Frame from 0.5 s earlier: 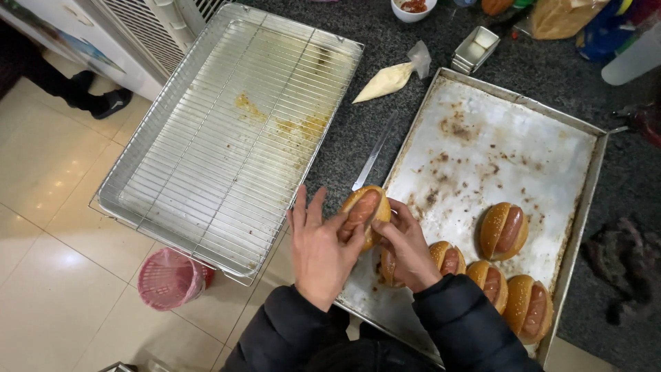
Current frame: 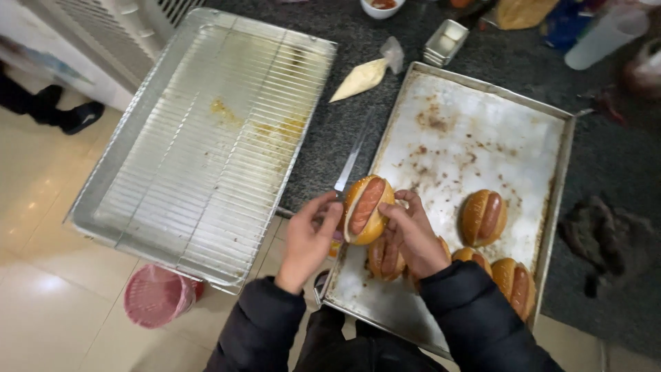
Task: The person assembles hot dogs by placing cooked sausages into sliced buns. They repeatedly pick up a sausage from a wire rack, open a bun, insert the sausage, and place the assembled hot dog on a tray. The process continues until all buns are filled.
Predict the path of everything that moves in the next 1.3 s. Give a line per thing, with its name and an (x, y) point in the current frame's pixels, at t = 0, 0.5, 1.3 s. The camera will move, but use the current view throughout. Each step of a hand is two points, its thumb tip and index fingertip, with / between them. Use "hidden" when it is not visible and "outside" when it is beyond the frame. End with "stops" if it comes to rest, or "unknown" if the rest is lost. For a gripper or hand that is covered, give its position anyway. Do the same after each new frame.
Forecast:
hot dog in a sesame bun: (368, 209) (453, 194) (456, 206)
dark crumpled rag: (606, 241) (606, 241) (593, 230)
left hand: (340, 203)/(341, 195) (436, 179)/(426, 182) (430, 213)/(416, 194)
right hand: (383, 207)/(398, 197) (459, 188)/(467, 185) (578, 247)/(591, 225)

